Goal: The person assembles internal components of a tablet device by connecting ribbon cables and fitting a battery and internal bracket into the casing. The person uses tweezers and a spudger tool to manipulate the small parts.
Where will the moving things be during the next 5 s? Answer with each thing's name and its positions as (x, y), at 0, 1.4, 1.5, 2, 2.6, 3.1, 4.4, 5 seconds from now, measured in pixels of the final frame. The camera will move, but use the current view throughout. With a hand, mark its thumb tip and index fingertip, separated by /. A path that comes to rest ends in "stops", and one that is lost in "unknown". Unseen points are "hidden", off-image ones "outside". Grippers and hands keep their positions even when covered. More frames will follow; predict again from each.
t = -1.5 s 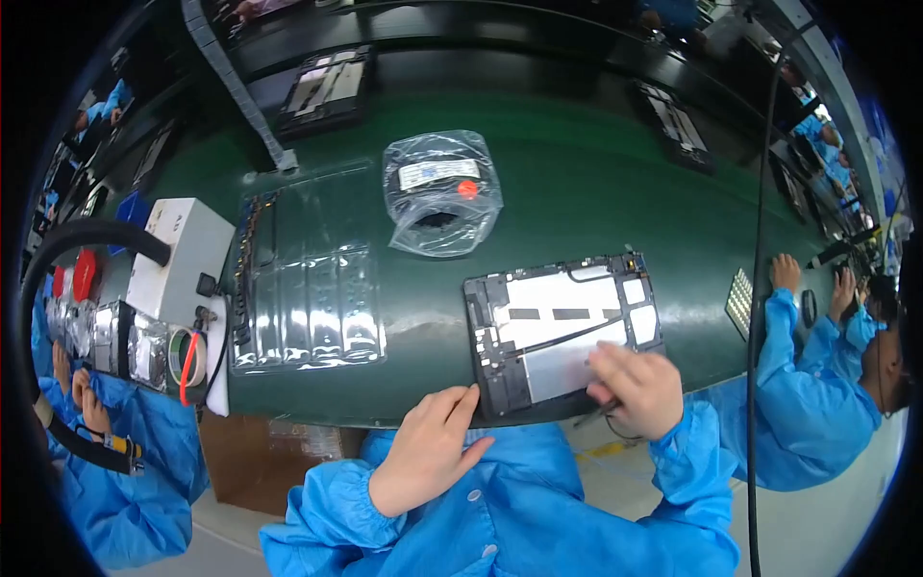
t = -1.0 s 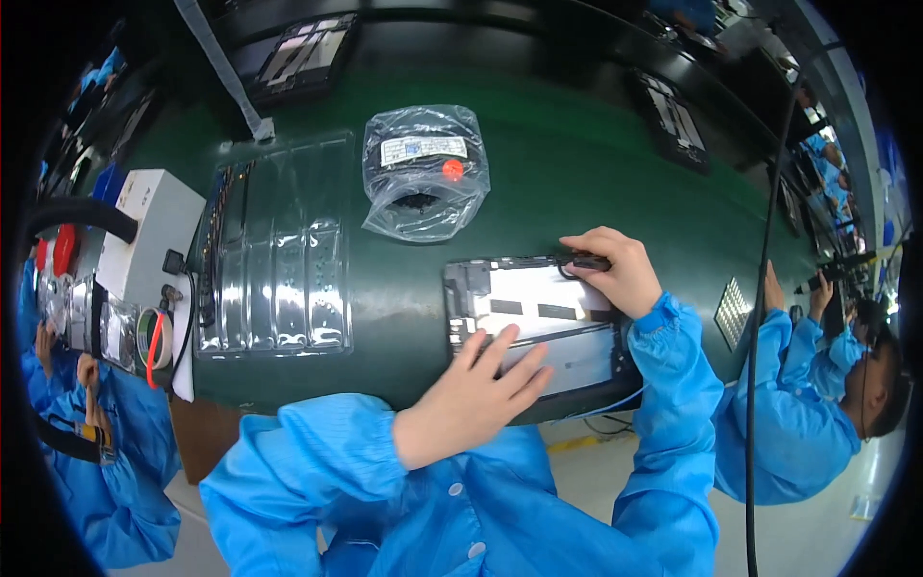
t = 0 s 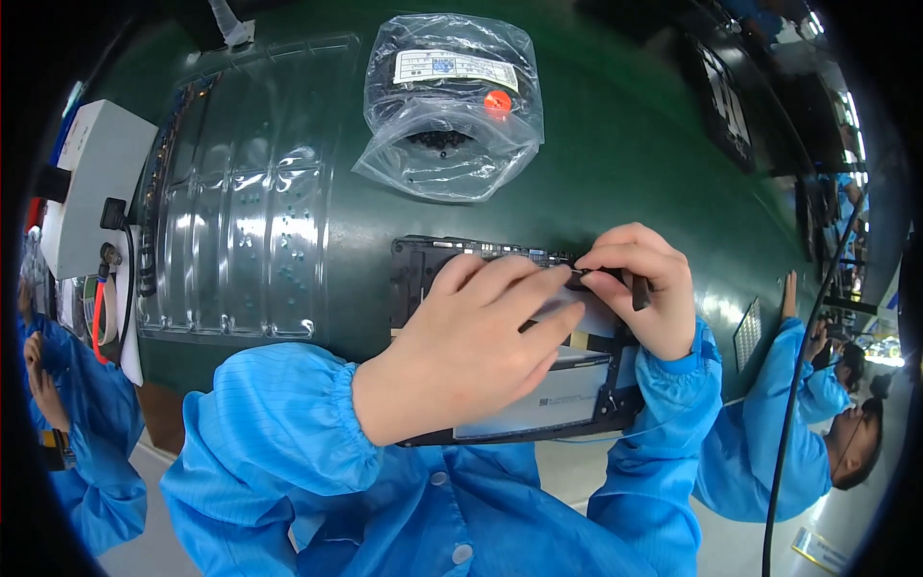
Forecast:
open tablet assembly: (519, 343) (501, 341) (502, 341) (507, 343) (499, 341) (510, 344) outside outside
black tweezers: (637, 290) (569, 310) (569, 311) (622, 312) (606, 305) (622, 303) (759, 407) (782, 486)
left hand: (532, 344)/(568, 307) (529, 342)/(534, 319) (527, 339)/(535, 315) (515, 337)/(555, 302) (519, 331)/(552, 301) (540, 501)/(568, 470) outside (558, 570)/outside
right hand: (588, 276)/(586, 257) (600, 312)/(571, 247) (600, 311)/(570, 247) (614, 291)/(581, 253) (585, 277)/(577, 250) (610, 289)/(584, 244) (641, 393)/(638, 334) (572, 463)/(531, 292)

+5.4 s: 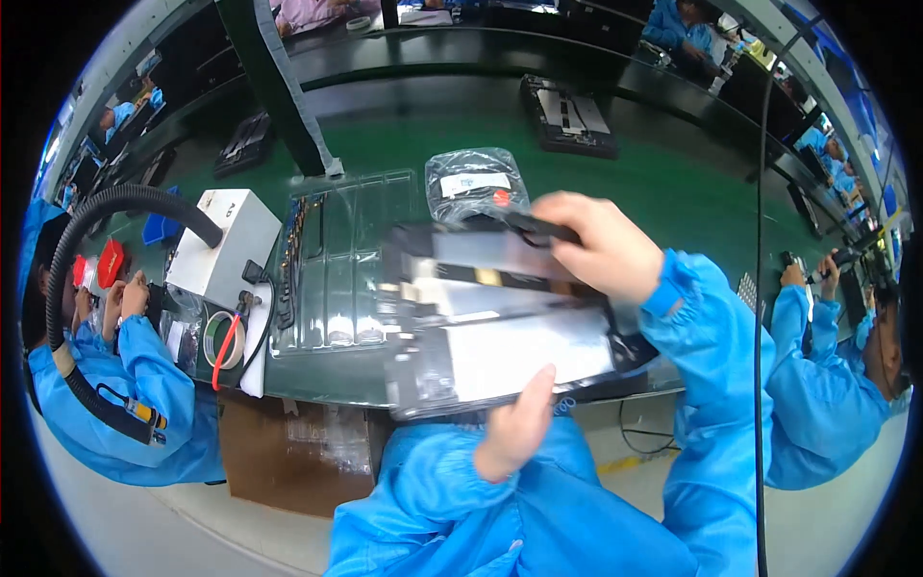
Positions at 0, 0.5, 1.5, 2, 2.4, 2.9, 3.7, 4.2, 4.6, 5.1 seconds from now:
open tablet assembly: (505, 317) (547, 300) (677, 173) (642, 116) (628, 122) (577, 117) stops
open tablet assembly: (568, 115) (568, 115) (568, 115) (568, 115) (568, 115) (568, 115) (522, 103) (631, 270) (553, 314) (535, 311)
black tweezers: (541, 228) (581, 312) hidden hidden hidden hidden hidden hidden hidden (641, 329)
left hand: (535, 366)/(547, 362) (538, 492)/(564, 460) (542, 385)/(552, 337) (493, 406)/(496, 367) (544, 328)/(559, 310) (554, 270)/(565, 261) (559, 281)/(567, 275) (536, 359)/(546, 322) (466, 424)/(463, 379) (477, 394)/(477, 353)
right hand: (568, 246)/(531, 235) (595, 316)/(572, 287) (636, 245)/(675, 217) (612, 162)/(641, 144) (613, 157)/(631, 144) (557, 172)/(563, 148) (592, 142)/(573, 107) (695, 350)/(690, 319) (511, 385)/(509, 370) (631, 327)/(640, 308)

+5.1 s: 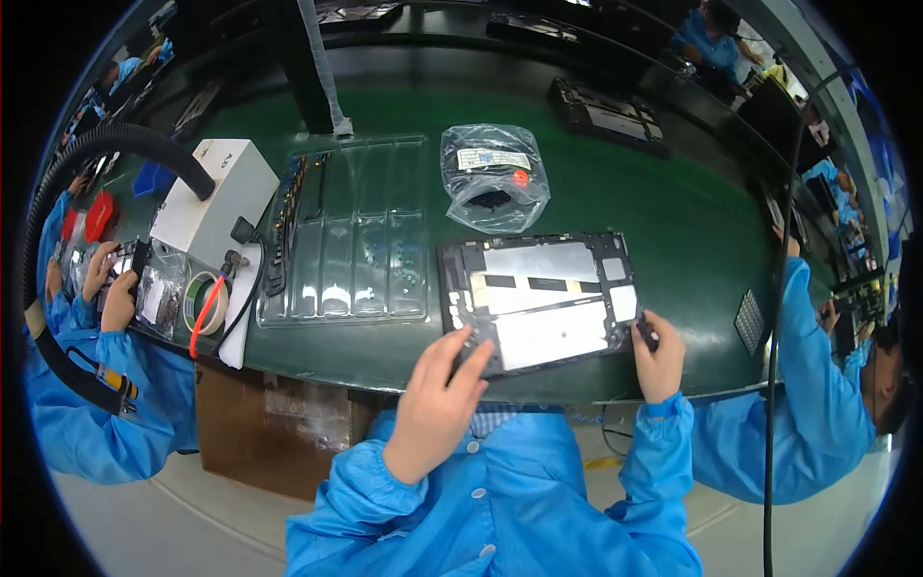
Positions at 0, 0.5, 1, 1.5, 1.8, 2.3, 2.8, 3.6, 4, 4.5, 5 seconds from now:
open tablet assembly: (541, 301) (519, 307) stops
black tweezers: (646, 332) (571, 210) (534, 209) (543, 212) (533, 209) (532, 205) (534, 205) (537, 206) (535, 210) (534, 209) (596, 248)
left hand: (474, 386)/(481, 343) (482, 251)/(469, 233) (490, 251)/(469, 239) (465, 236)/(463, 227) (463, 236)/(465, 227) (462, 233)/(465, 221) (464, 224)/(465, 216) (464, 224)/(464, 217) (463, 225)/(463, 219) (462, 226)/(464, 218) (452, 222)/(452, 214)
right hand: (636, 329)/(646, 311) (526, 220)/(524, 219) (507, 216)/(501, 199) (513, 216)/(508, 199) (507, 211)/(505, 194) (506, 207)/(502, 193) unknown

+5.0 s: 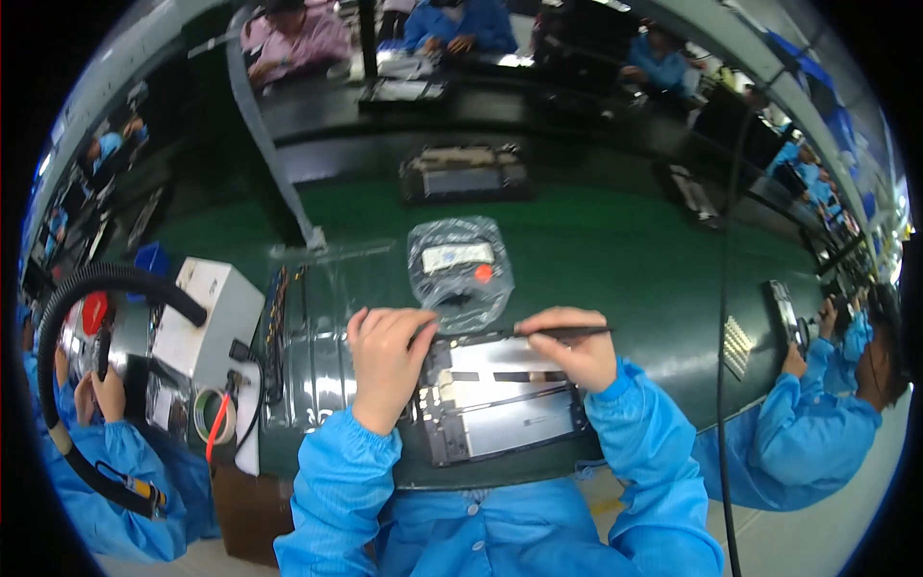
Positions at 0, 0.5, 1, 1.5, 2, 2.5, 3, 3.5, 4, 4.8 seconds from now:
black tweezers: (565, 332) (503, 466) (229, 472) (206, 471) (344, 503) (574, 289) (562, 322) (565, 323) (569, 319) (565, 299)
left hand: (430, 327)/(428, 320) (307, 435)/(305, 428) (214, 505)/(214, 499) (195, 504)/(196, 498) (247, 503)/(246, 496) (493, 308)/(492, 299) (494, 347)/(498, 332) (497, 348)/(501, 322) (487, 342)/(494, 323) (280, 278)/(282, 269)
right hand: (533, 343)/(523, 328) (471, 488)/(455, 473) (208, 492)/(205, 489) (186, 486)/(187, 485) (318, 523)/(301, 515) (543, 299)/(536, 290) (535, 334)/(528, 323) (539, 334)/(532, 320) (542, 326)/(535, 316) (553, 301)/(545, 300)

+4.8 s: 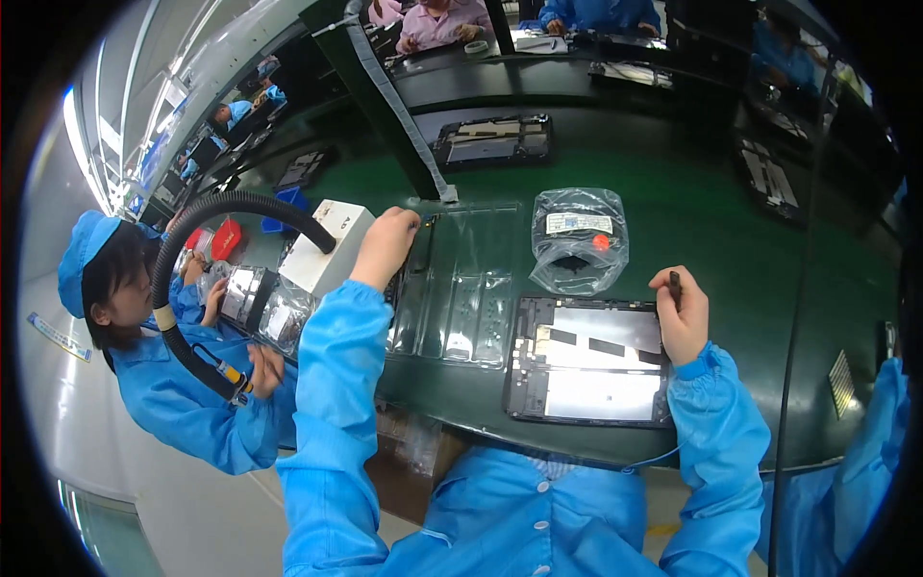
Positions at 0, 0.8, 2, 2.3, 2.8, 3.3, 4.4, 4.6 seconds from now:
black tweezers: (675, 287) (680, 301) (680, 317) (682, 315) (672, 338) (659, 350) (675, 331) (682, 318)
thin black ribbon cable: hidden (414, 208) (649, 278) (638, 274) (621, 298) (634, 293) stops
left hand: (413, 228)/(416, 220) (407, 187)/(400, 184) (636, 486)/(664, 490) (643, 356)/(657, 336) (617, 325)/(621, 310) (614, 323)/(622, 307) (340, 425)/(339, 416) (352, 436)/(351, 433)
right hand: (663, 287)/(656, 284) (664, 299)/(655, 288) (639, 312)/(630, 302) (640, 310)/(629, 305) (632, 327)/(628, 315) (625, 334)/(626, 320) (635, 323)/(629, 312) (638, 317)/(629, 309)

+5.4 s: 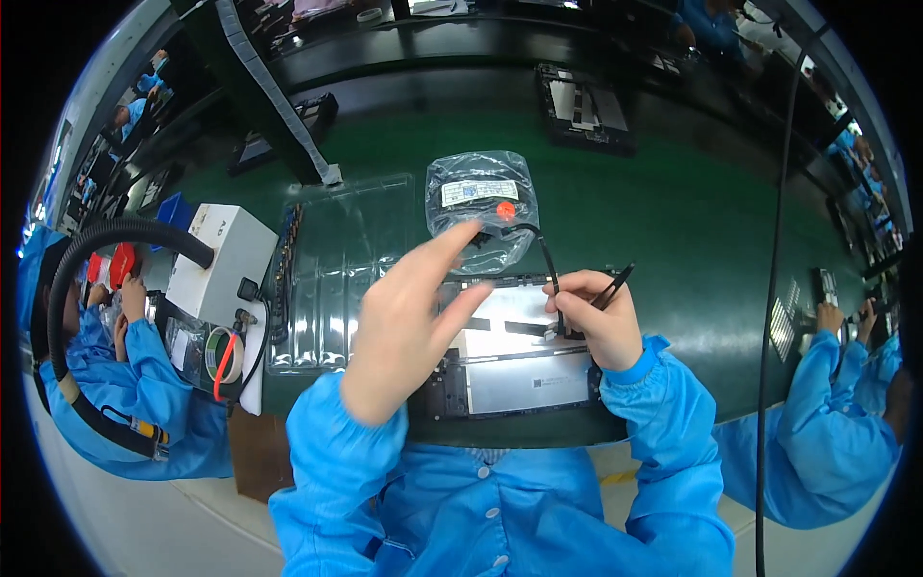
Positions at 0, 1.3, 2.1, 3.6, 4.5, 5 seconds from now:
black tweezers: (609, 291) (601, 286) (606, 310) (613, 286) (541, 321) (538, 328)
thin black ribbon cable: (548, 260) (555, 317) (550, 338) (550, 332) (530, 277) (544, 273)
left hand: (474, 288)/(468, 246) (519, 302)/(532, 258) (530, 304)/(539, 288) (384, 202)/(385, 186) (497, 268)/(521, 242) (511, 278)/(534, 255)

